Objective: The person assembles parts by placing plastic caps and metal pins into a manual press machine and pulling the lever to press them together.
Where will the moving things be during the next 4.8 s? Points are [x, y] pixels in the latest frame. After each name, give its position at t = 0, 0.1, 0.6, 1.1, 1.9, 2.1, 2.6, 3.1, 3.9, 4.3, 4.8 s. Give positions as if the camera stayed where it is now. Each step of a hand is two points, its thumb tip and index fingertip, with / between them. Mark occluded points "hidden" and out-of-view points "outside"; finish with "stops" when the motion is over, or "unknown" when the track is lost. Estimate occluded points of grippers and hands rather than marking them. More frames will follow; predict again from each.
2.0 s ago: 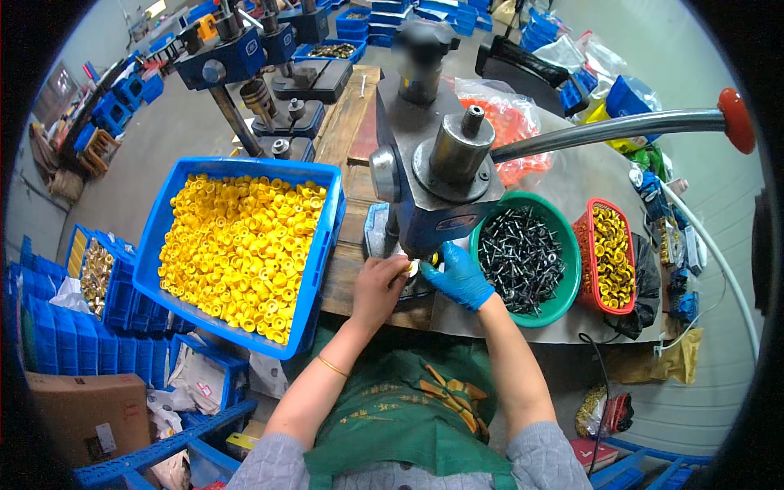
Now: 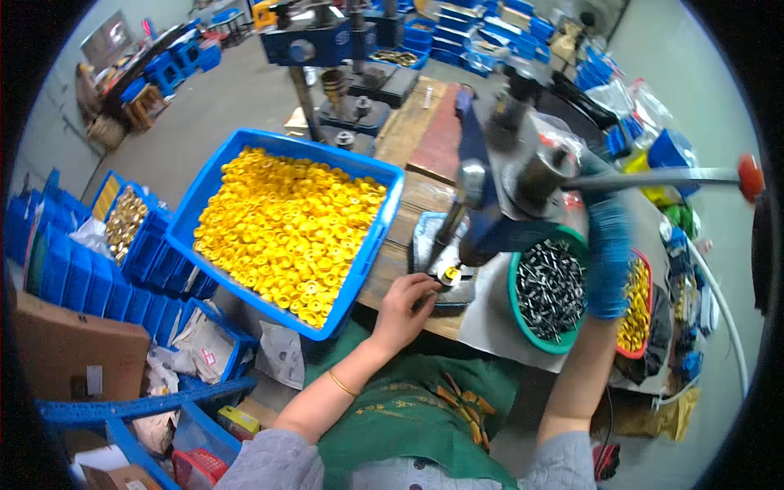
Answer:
handful of yellow plastic caps: hidden hidden hidden hidden hidden hidden hidden [308, 229] [272, 222] [281, 224] [391, 282]
left hand: [431, 297]/[433, 286] [425, 298]/[427, 286] [297, 255]/[301, 243] [299, 255]/[305, 236] [300, 254]/[309, 231] [303, 255]/[309, 230] [302, 255]/[310, 223] [302, 255]/[315, 222] [262, 214]/[273, 203] [273, 207]/[286, 205] [396, 258]/[400, 252]
right hand: [582, 252]/[577, 236] [488, 279]/[489, 265] [556, 178]/[563, 158] [572, 251]/[578, 232] [573, 281]/[580, 262] [570, 283]/[577, 263] unknown

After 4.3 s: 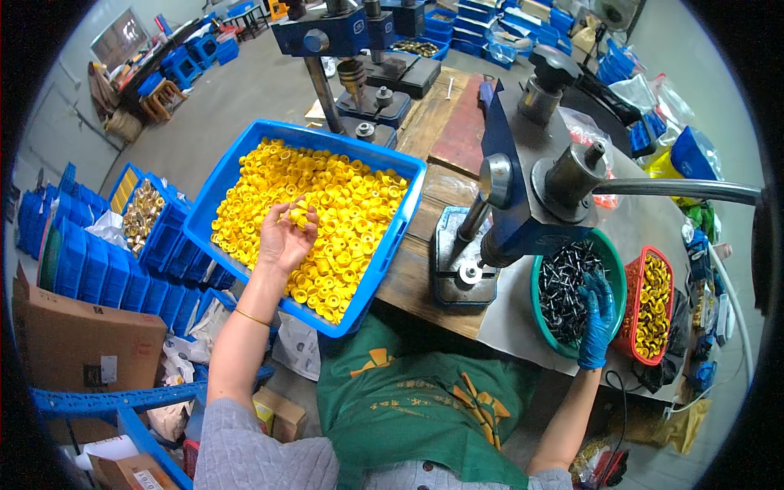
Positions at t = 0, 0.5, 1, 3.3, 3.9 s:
handful of yellow plastic caps: [299, 217] [410, 279] [449, 265] [431, 287] [459, 272]
metal pin with yellow cap: hidden hidden hidden [468, 272] [501, 270]
left hand: [290, 200]/[303, 197] [415, 254]/[420, 248] [467, 268]/[460, 260] [435, 273]/[437, 266] [468, 277]/[466, 262]
right hand: [591, 293]/[598, 274] [579, 295]/[583, 282] [545, 313]/[541, 303] [558, 253]/[562, 242] [495, 273]/[505, 256]

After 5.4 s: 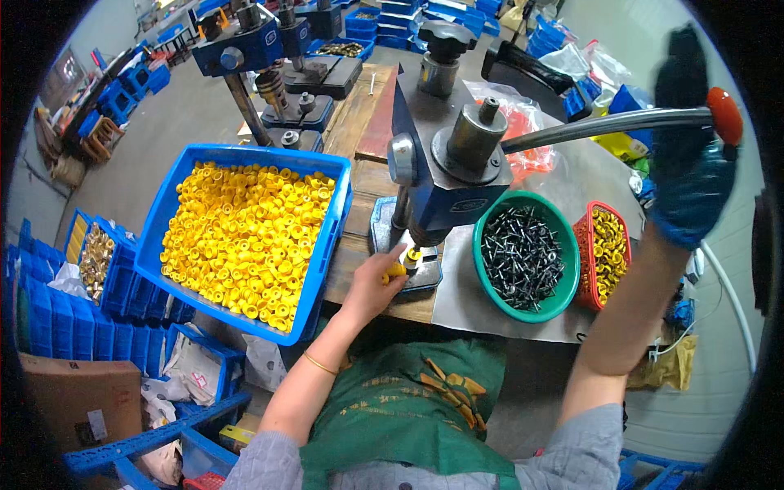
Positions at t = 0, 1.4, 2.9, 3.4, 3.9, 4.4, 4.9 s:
press lever with red knob: [619, 121] [623, 128] [623, 128] [570, 226] [614, 121] [620, 126] [620, 126]
handful of yellow plastic caps: [393, 272] [380, 258] [376, 269] [377, 267] [376, 263] [388, 259] [372, 265]
metal pin with yellow cap: hidden hidden [413, 257] [410, 259] [410, 259] [436, 255] [420, 257]
left hand: [401, 277]/[399, 250] [392, 262]/[386, 252] [391, 268]/[386, 260] [397, 265]/[395, 257] [391, 261]/[389, 251] [400, 261]/[394, 246] [389, 265]/[383, 253]
right hand: [673, 104]/[672, 84] [446, 203]/[452, 185] [419, 259]/[422, 253] [696, 306]/[688, 232] [619, 177]/[601, 149] [427, 257]/[433, 243] [419, 265]/[422, 244]

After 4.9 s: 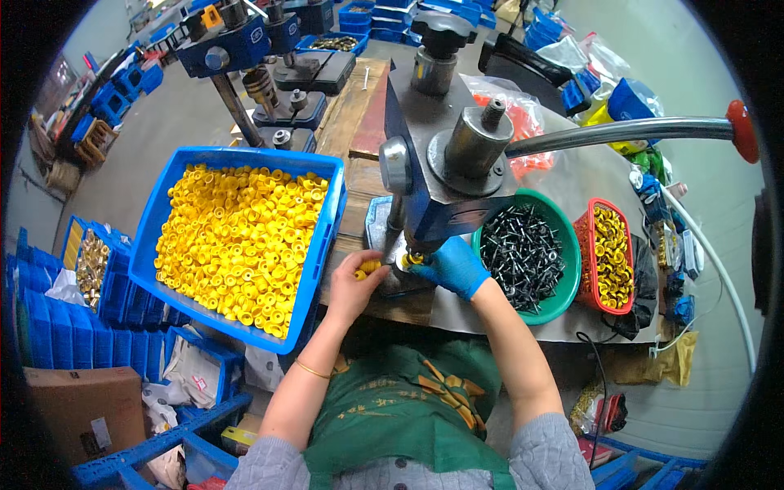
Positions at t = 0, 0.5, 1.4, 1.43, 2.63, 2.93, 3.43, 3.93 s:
press lever with red knob: [631, 130] [631, 130] [631, 130] [631, 130] [631, 130] [631, 130] [609, 119] [537, 240]
metal pin with yellow cap: hidden hidden hidden hidden [431, 254] [408, 259] [402, 261] [402, 261]
left hand: [383, 268]/[378, 256] [373, 268]/[374, 259] [382, 260]/[383, 251] [384, 261]/[385, 251] [371, 259]/[369, 250] [368, 264]/[368, 255] [377, 269]/[374, 258] [379, 256]/[380, 249]
right hand: [414, 267]/[418, 245] [540, 184]/[535, 157] [453, 251]/[453, 243] [420, 265]/[421, 260] [440, 248]/[437, 243] [412, 261]/[417, 254] [645, 135]/[640, 109] [586, 344]/[616, 246]

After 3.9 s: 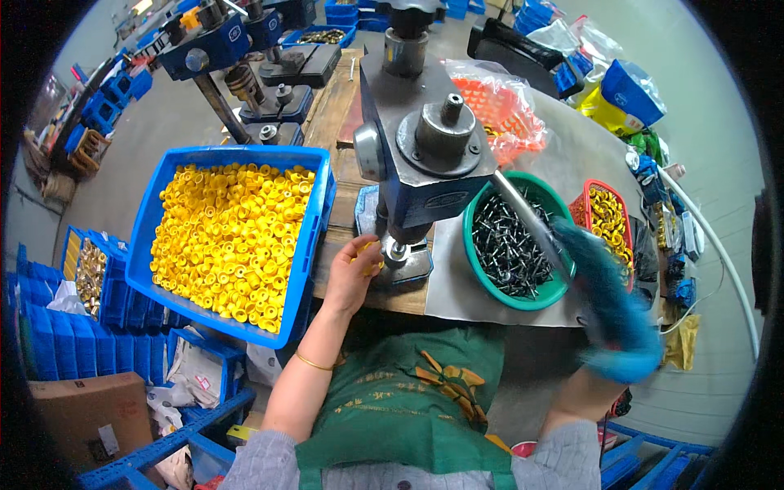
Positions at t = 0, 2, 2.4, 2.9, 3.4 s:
press lever with red knob: [535, 224] [534, 243] [613, 102] [625, 107] [625, 107]
handful of yellow plastic caps: [368, 255] [355, 259] [370, 252] [372, 256] [387, 253]
left hand: [376, 245]/[377, 238] [375, 256]/[373, 252] [366, 246]/[372, 244] [368, 243]/[375, 232] [402, 257]/[398, 246]
right hand: [588, 335]/[620, 232] [561, 362]/[572, 267] [574, 183]/[557, 140] [447, 181]/[455, 166] [491, 232]/[496, 230]

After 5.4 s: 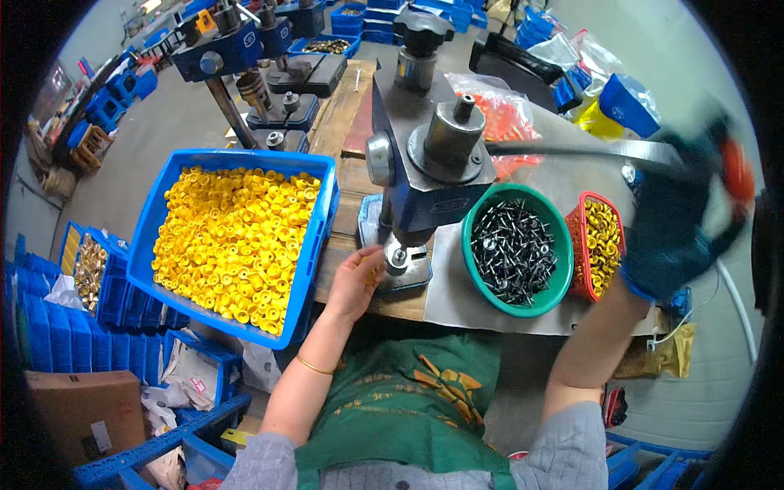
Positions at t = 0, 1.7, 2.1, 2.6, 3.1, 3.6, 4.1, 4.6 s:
press lever with red knob: [612, 149] [607, 124] [515, 256] [605, 116] [605, 116] [605, 116] [605, 116] [536, 249]
handful of yellow plastic caps: [371, 272] [362, 273] [367, 264] [362, 259] [390, 262] [363, 270] [363, 275] [373, 271]
metal pin with yellow cap: hidden hidden hidden hidden hidden [421, 249] [397, 256] [397, 256]
left hand: [377, 253]/[380, 247] [365, 264]/[371, 250] [364, 252]/[372, 243] [375, 257]/[376, 248] [396, 265]/[392, 254] [362, 253]/[369, 246] [362, 259]/[367, 251] [369, 255]/[377, 250]
right hand: [711, 257]/[702, 204] [694, 113]/[693, 82] [528, 335]/[545, 255] [401, 269]/[404, 254] [492, 175]/[496, 170] [429, 248]/[425, 241] [420, 252]/[421, 238] [569, 360]/[578, 272]

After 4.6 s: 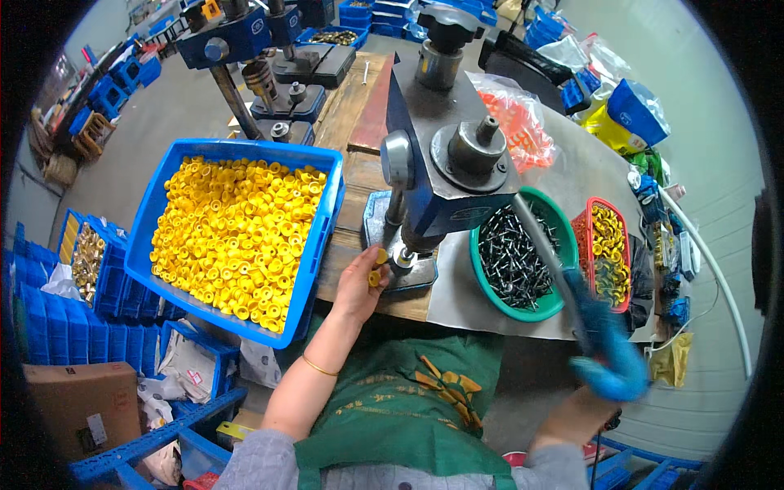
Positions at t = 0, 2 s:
press lever with red knob: [548, 255] [619, 117]
right hand: [574, 369]/[589, 281] [665, 120]/[654, 102]

